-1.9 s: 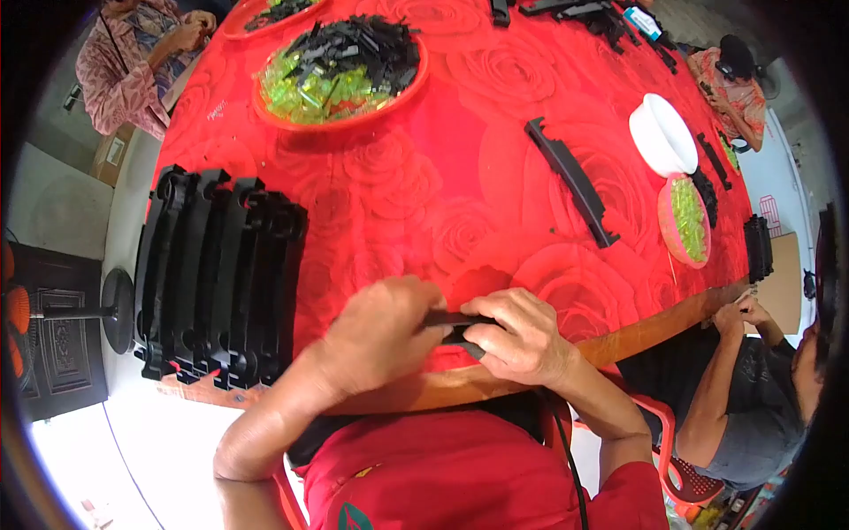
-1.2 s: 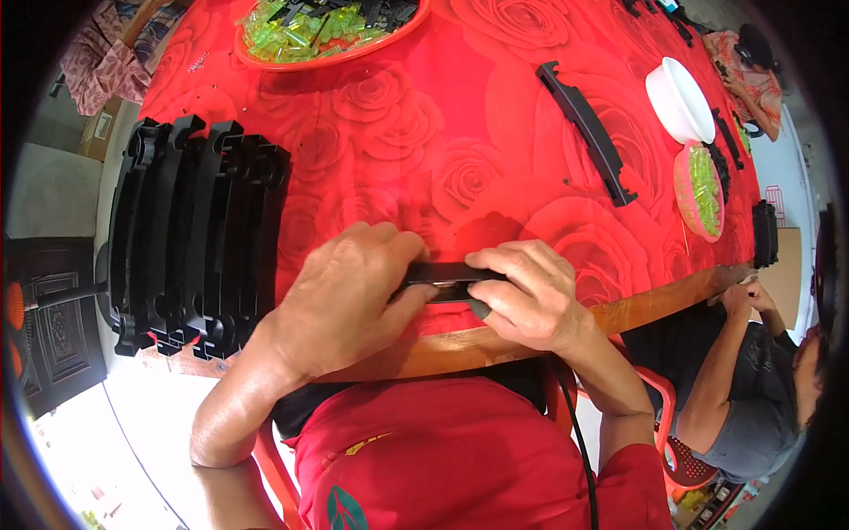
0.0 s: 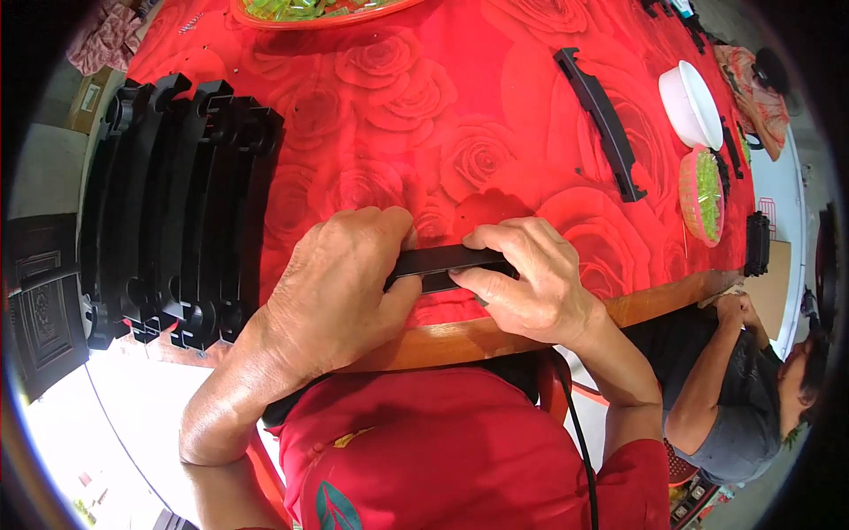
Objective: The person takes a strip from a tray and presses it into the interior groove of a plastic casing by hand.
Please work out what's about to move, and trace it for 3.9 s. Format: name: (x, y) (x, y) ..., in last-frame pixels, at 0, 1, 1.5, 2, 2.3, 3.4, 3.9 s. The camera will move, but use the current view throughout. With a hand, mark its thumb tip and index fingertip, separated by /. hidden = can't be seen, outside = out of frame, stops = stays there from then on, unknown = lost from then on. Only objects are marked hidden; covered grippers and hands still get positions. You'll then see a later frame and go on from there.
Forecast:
long black plastic casing: (438, 266) (440, 270) (442, 274) (438, 274) (438, 275) (425, 282) (427, 274)
left hand: (405, 272)/(392, 255) (403, 311)/(418, 276) (420, 331)/(414, 279) (384, 307)/(412, 277) (396, 298)/(408, 284) (388, 318)/(415, 289) (383, 313)/(410, 284)
right hand: (482, 275)/(465, 271) (477, 286)/(465, 272) (479, 288)/(465, 277) (482, 281)/(471, 276) (477, 284)/(465, 276) (471, 292)/(452, 288) (481, 283)/(463, 279)

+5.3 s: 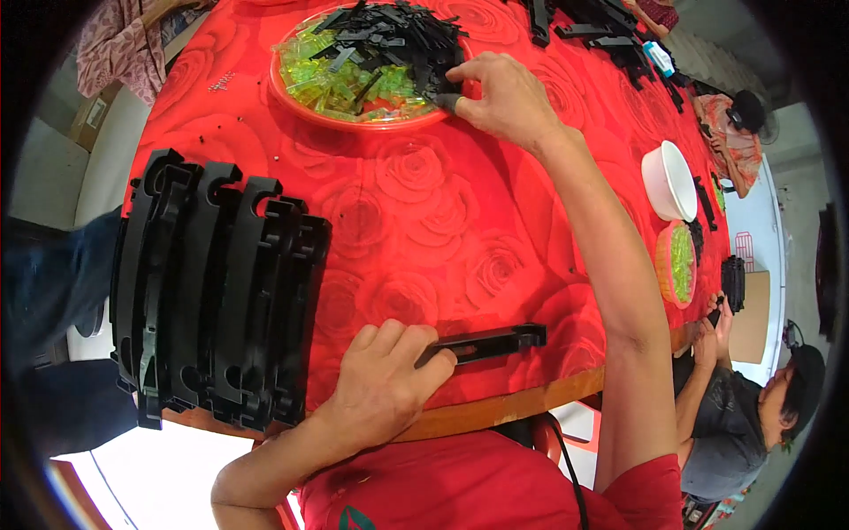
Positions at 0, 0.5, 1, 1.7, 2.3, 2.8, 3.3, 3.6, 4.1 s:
small black plastic strip: hidden (463, 68) (484, 271) (467, 355) (464, 354) (454, 344) (460, 359) (458, 370) (459, 383)
left hand: (419, 376)/(444, 360) (423, 376)/(444, 360) (422, 372)/(439, 356) (441, 371)/(449, 357) (419, 359)/(436, 340) (411, 360)/(427, 342) (431, 367)/(438, 351) (452, 378)/(440, 348) (446, 395)/(458, 372)
right hand: (456, 96)/(452, 74) (481, 74)/(466, 56) (502, 279)/(489, 255) (486, 358)/(484, 323) (497, 357)/(495, 344) (500, 363)/(489, 346) (477, 371)/(476, 353) (471, 373)/(472, 360) (471, 374)/(475, 367)

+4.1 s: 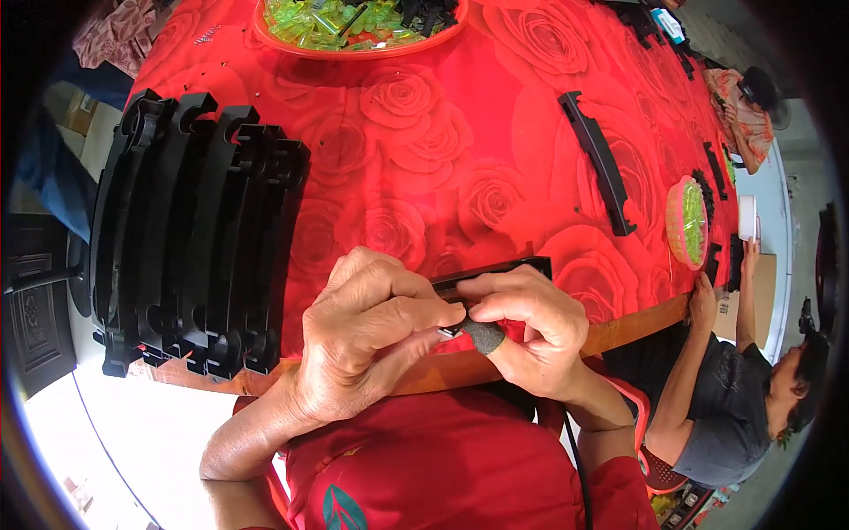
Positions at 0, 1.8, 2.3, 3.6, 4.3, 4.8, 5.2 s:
small black plastic strip: (454, 327) (450, 296) (448, 298) stops
left hand: (438, 342)/(451, 312) (411, 301)/(423, 278) (410, 306)/(422, 280) (412, 309)/(423, 282) stops
right hand: (468, 319)/(472, 309) (488, 298)/(483, 281) (495, 309)/(475, 284) (486, 305)/(478, 284) (493, 310)/(484, 286) (484, 306)/(482, 281) (496, 309)/(483, 280)

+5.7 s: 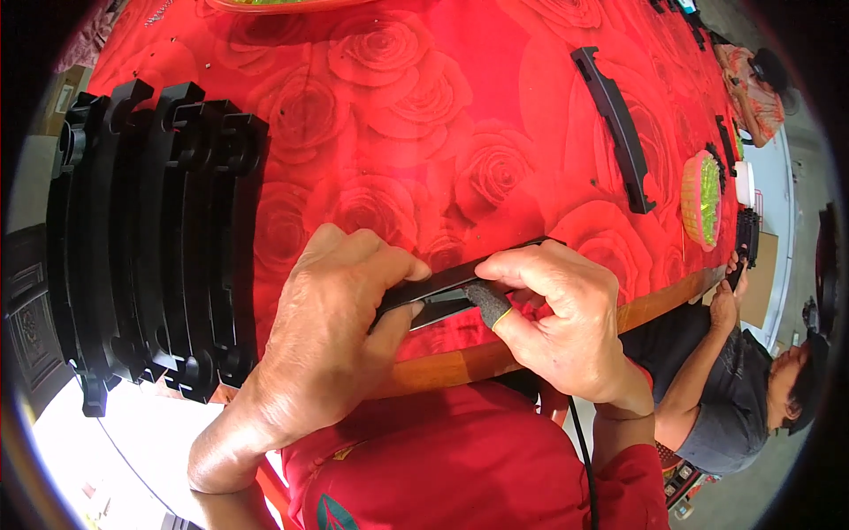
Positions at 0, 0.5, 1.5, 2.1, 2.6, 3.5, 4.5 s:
long black plastic casing: (442, 290) (447, 300) (455, 307) (458, 299) stops
small black plastic strip: (447, 297) (448, 309) (454, 320) (456, 313) (457, 315) (460, 310) (466, 307)
left hand: (399, 306)/(415, 282) (395, 319)/(418, 286) (406, 333)/(431, 290) (413, 326)/(437, 280) (409, 328)/(435, 283) (414, 321)/(442, 274) (416, 319)/(438, 279)
right hand: (495, 300)/(491, 270) (497, 308)/(494, 280) (501, 317)/(502, 286) (501, 307)/(500, 267) (504, 310)/(500, 263) (503, 299)/(504, 258) (514, 287)/(527, 238)

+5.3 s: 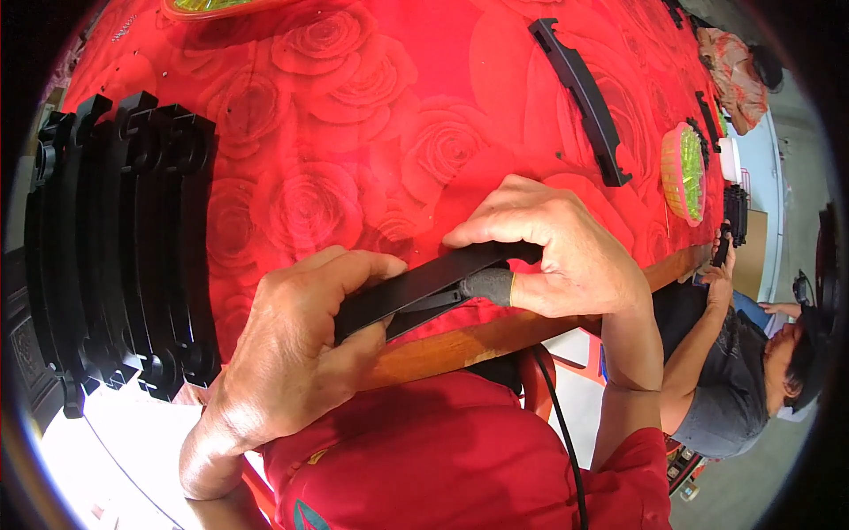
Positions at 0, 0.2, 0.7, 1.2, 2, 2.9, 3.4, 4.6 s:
small black plastic strip: (430, 302) (427, 304) hidden hidden (422, 301) (423, 302) hidden (438, 287)
left hand: (368, 318)/(391, 274) (367, 320)/(389, 274) (366, 327)/(388, 279) (357, 327)/(387, 278) (362, 316)/(386, 276) (360, 319)/(384, 272) (361, 321)/(381, 275) (396, 293)/(394, 268)
right hand: (481, 287)/(458, 242) (478, 292)/(455, 247) (485, 284)/(452, 251) (477, 288)/(444, 259) (482, 279)/(442, 248) (485, 287)/(442, 252) (479, 283)/(441, 253) (465, 282)/(431, 248)

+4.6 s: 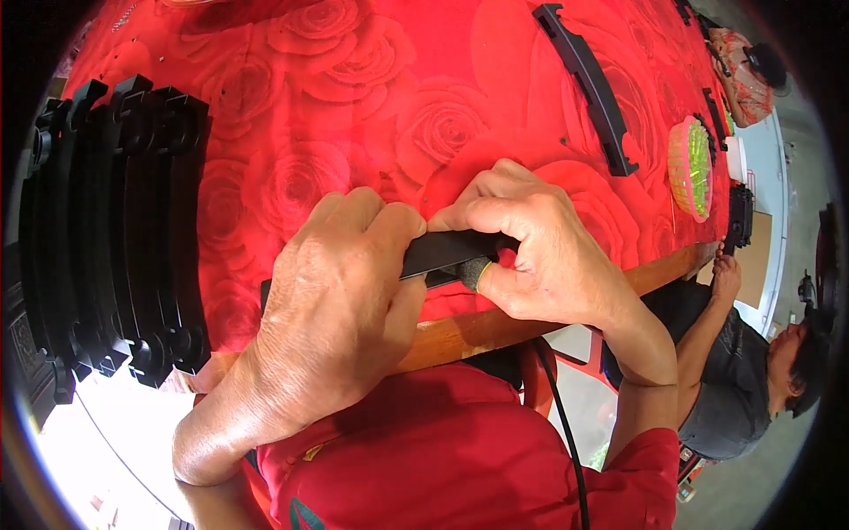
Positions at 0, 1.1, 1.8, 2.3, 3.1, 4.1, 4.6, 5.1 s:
long black plastic casing: (422, 257) (395, 262) (417, 283) (433, 284) (421, 288) (418, 278) (425, 282) (449, 260)
small black plastic strip: (446, 270) (409, 269) (430, 292) (451, 294) (435, 296) (422, 289) hidden hidden
left hand: (402, 275)/(401, 248) (336, 295)/(346, 239) (370, 305)/(378, 267) (396, 316)/(391, 271) (377, 312)/(384, 282) (381, 300)/(386, 268) (396, 304)/(402, 272) (408, 291)/(408, 258)
right hand: (473, 267)/(440, 230) (485, 265)/(451, 236) (505, 305)/(469, 254) (515, 295)/(482, 252) (511, 301)/(477, 256) (500, 312)/(456, 283) (487, 330)/(453, 291) (535, 267)/(529, 241)

